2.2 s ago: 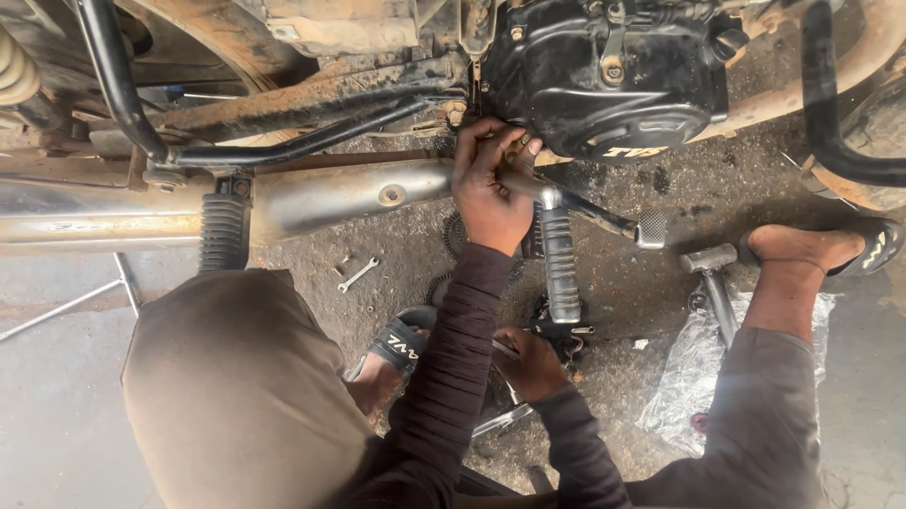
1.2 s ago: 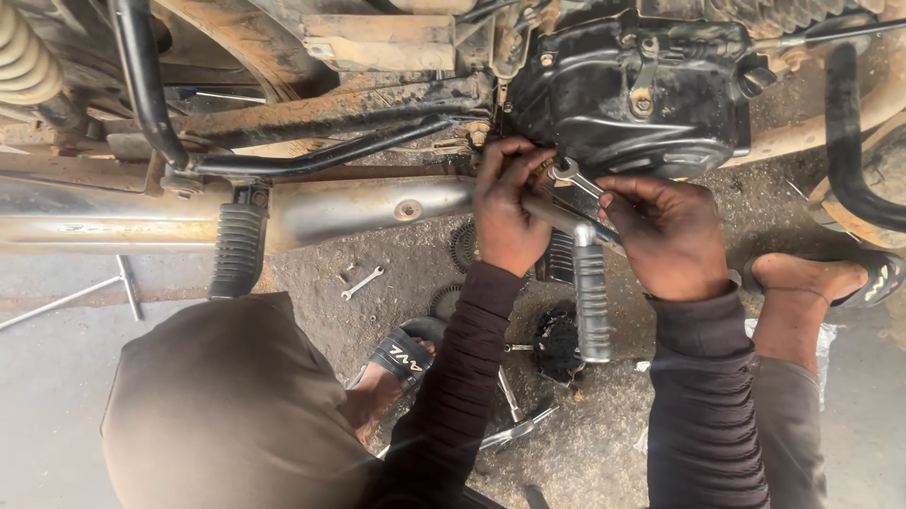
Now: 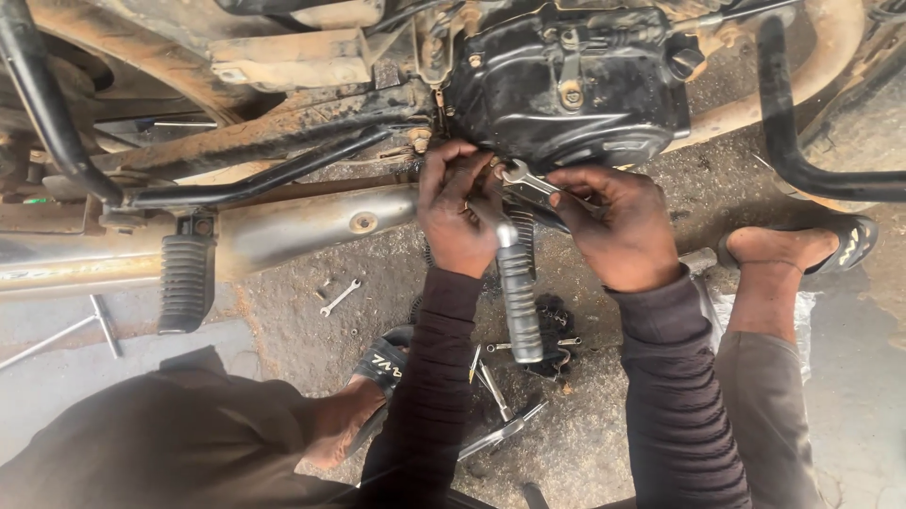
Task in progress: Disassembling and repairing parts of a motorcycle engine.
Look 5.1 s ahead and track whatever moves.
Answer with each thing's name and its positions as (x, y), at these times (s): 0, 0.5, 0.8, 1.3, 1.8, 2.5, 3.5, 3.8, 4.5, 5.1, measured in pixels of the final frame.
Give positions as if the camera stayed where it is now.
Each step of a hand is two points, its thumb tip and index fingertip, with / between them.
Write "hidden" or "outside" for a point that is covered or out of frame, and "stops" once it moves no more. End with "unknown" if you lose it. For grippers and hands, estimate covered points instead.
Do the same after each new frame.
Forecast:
silver open-ended spanner: (561, 195) (555, 193) (557, 190) (566, 191) (564, 191) (557, 284) (528, 314) (527, 315) (545, 314) (538, 318)
chrome kick-start lever with ribbed rubber grip: (505, 233) (500, 237) (501, 236) (481, 235) (486, 237) (491, 246) (487, 242) (485, 239) (480, 228) (489, 226)
left hand: (483, 176)/(488, 153) (493, 167)/(483, 158) (471, 181)/(489, 151) (499, 164)/(484, 152) (501, 160)/(483, 154) (500, 167)/(493, 156) (503, 165)/(483, 159) (496, 170)/(487, 155) stops
right hand: (555, 201)/(549, 179) (550, 199)/(544, 178) (552, 198)/(544, 178) (565, 200)/(553, 180) (560, 197)/(552, 177) (555, 284)/(553, 277) (524, 316)/(525, 307) (521, 316)/(524, 307) (541, 317)/(544, 306) (535, 322)/(539, 311)

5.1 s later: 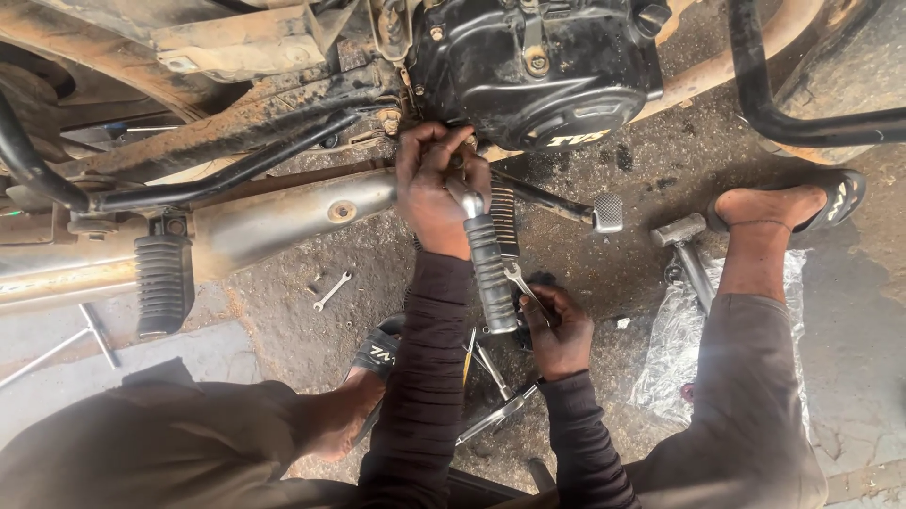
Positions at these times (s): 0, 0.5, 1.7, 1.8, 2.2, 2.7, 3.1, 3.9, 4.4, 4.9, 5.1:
silver open-ended spanner: (531, 296) (531, 296) (587, 241) (581, 235) (559, 192) (512, 159) (471, 173) (500, 157) (520, 169) (470, 174) (534, 230)
chrome kick-start lever with ribbed rubber grip: (471, 205) (461, 208) (460, 198) (460, 199) (466, 208) (477, 223) (477, 208) (475, 204) (479, 218) (472, 235) (470, 235)
left hand: (470, 150)/(467, 132) (478, 143)/(464, 133) (487, 139)/(455, 124) (480, 134)/(456, 126) (475, 136)/(465, 122) (467, 194)/(439, 143) (470, 261)/(455, 179) (418, 253)/(466, 169) (419, 198)/(432, 152) (414, 177)/(422, 124) (437, 169)/(425, 125)
right hand: (528, 300)/(531, 288) (526, 300)/(528, 291) (592, 258)/(587, 230) (582, 251)/(580, 223) (569, 204)/(560, 178) (526, 170)/(516, 144) (461, 208)/(461, 164) (513, 175)/(500, 163) (540, 175)/(520, 179) (459, 201)/(468, 186) (541, 246)/(522, 237)

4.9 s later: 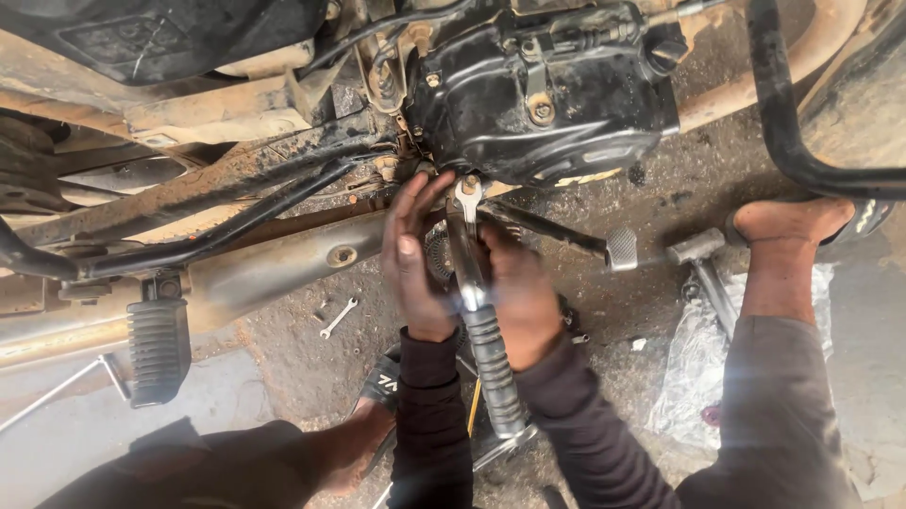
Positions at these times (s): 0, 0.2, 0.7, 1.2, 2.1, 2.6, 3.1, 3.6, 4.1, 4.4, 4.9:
silver open-ended spanner: (471, 226) (541, 279) (544, 347) (546, 348) (545, 347) (550, 344) (513, 210) (508, 215) (482, 230) (482, 240) (518, 203)
chrome kick-start lever with ribbed rubber grip: (473, 297) (473, 292) (476, 259) (474, 260) (478, 265) (482, 267) (488, 268) (488, 281) (470, 282) (473, 277) (482, 287)
left hand: (410, 242)/(421, 176) (437, 223)/(424, 176) (486, 180)/(458, 163) (477, 184)/(458, 160) (471, 182)/(457, 170) (461, 202)/(447, 164) (468, 216)/(443, 172) (463, 217)/(429, 180) (414, 224)/(426, 186) (460, 223)/(434, 187) (482, 222)/(439, 189)
right hand: (460, 256)/(470, 239) (548, 296)/(528, 286) (548, 351)/(529, 357) (550, 353)/(530, 353) (548, 357)/(532, 347) (563, 358)/(550, 351) (528, 215)/(516, 209) (523, 213)/(506, 234) (467, 267)/(455, 251) (491, 273)/(465, 275) (530, 202)/(548, 234)

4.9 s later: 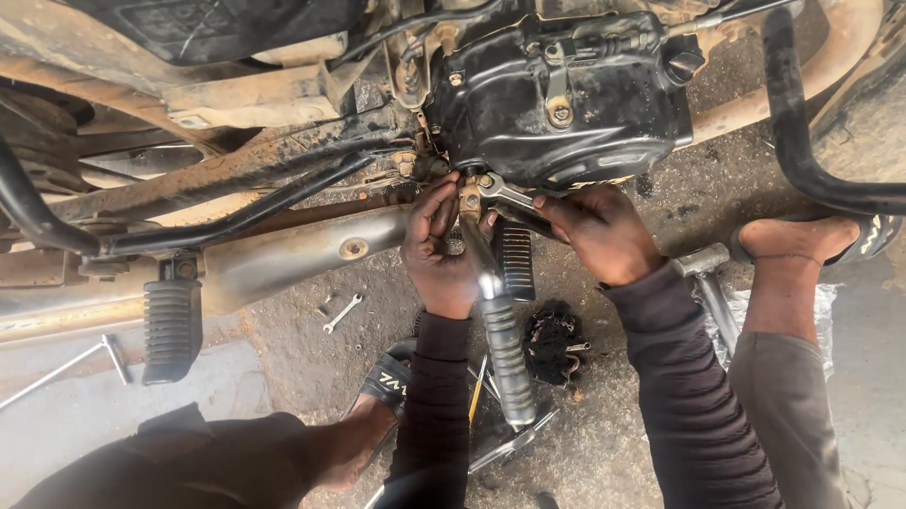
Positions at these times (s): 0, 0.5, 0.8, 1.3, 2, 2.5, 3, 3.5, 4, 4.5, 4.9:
silver open-ended spanner: (529, 202) (511, 217) (496, 225) (483, 241) (521, 202) (508, 212) (501, 220) (505, 234) (532, 188) (525, 178) (525, 180)
chrome kick-start lever with ribbed rubber grip: (490, 284) (475, 289) (332, 305) (376, 320) (369, 310) (403, 300) (412, 295) (405, 294) (393, 291) stops
left hand: (492, 220)/(452, 185) (493, 225)/(439, 173) (488, 238)/(474, 197) (442, 342)/(422, 309) (417, 263)/(412, 300) (440, 258)/(438, 291) (446, 258)/(442, 288) (440, 258)/(451, 275) (429, 259)/(422, 291) (432, 272)/(421, 291) (422, 286)/(444, 280)
right hand: (541, 202)/(557, 235) (519, 242)/(516, 259) (490, 258)/(487, 274) (441, 291)/(452, 271) (541, 218)/(543, 207) (528, 233)/(537, 240) (503, 246)/(497, 261) (553, 270)/(521, 271) (541, 194)/(567, 231) (527, 164)/(561, 172) (529, 178)/(593, 206)

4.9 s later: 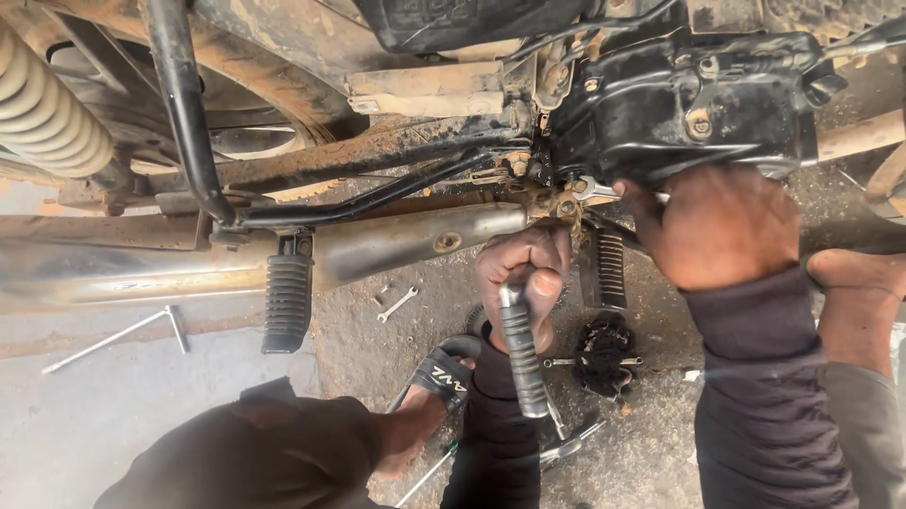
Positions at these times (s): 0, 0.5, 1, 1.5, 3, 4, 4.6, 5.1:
silver open-ended spanner: (623, 194) (629, 192) (650, 178) (643, 187) (640, 196) (647, 209) (638, 194) (615, 202)
chrome kick-start lever with ribbed rubber grip: (510, 294) (512, 294) (518, 302) (512, 296) (550, 310) (564, 297) (572, 305) (578, 289)
left hand: (554, 287)/(553, 283) (556, 264)/(539, 284) (578, 253)/(544, 282) (589, 230)/(567, 252) (572, 205)/(567, 166) (585, 218)/(563, 178) (594, 222)/(573, 177) (589, 229)/(575, 185)
right hand: (630, 193)/(691, 225) (630, 195)/(689, 210) (664, 155)/(688, 156) (658, 175)/(696, 170) (654, 193)/(676, 210) (649, 216)/(664, 194) (673, 218)/(640, 181) (642, 220)/(615, 182)

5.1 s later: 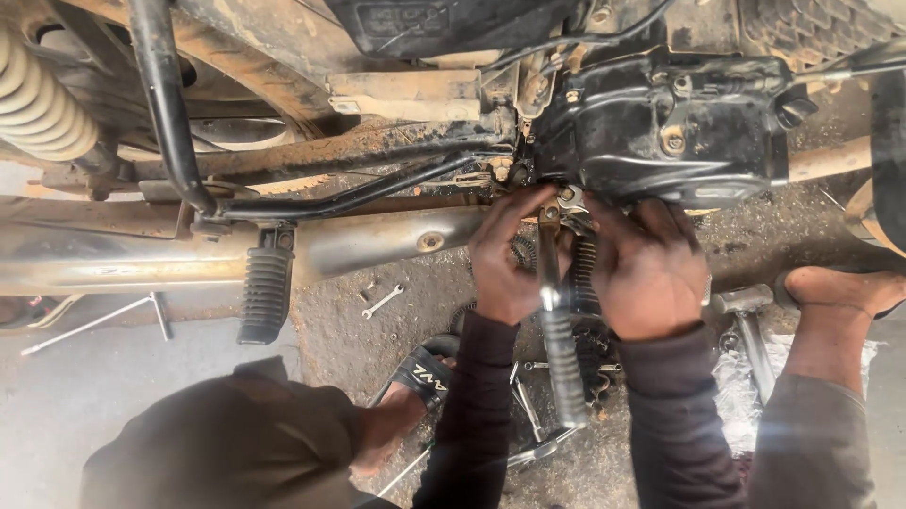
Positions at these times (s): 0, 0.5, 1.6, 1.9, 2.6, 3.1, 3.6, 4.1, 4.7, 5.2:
silver open-ended spanner: (592, 215) (591, 211) (597, 230) (676, 289) (567, 411) (577, 414) (569, 419) (557, 426) (564, 386) (531, 370)
chrome kick-start lever with ribbed rubber grip: (552, 298) (568, 300) (586, 305) (581, 291) (730, 248) (774, 144) (804, 130) (778, 135) stops
left hand: (566, 239)/(554, 196) (675, 373)/(622, 273) (675, 320)/(608, 298) (646, 309)/(608, 299) (789, 322)/(765, 251) (839, 200)/(829, 130) (865, 179)/outside (662, 381)/(751, 269) (432, 309)/(442, 184) (453, 217)/(434, 145)
right hand: (617, 234)/(592, 195) (592, 214)/(600, 195) (591, 229)/(605, 208) (686, 290)/(696, 282) (564, 415)/(573, 413) (579, 418)/(581, 414) (570, 426)/(575, 421) (559, 437)/(557, 421) (576, 395)/(570, 384) (572, 380)/(582, 352)

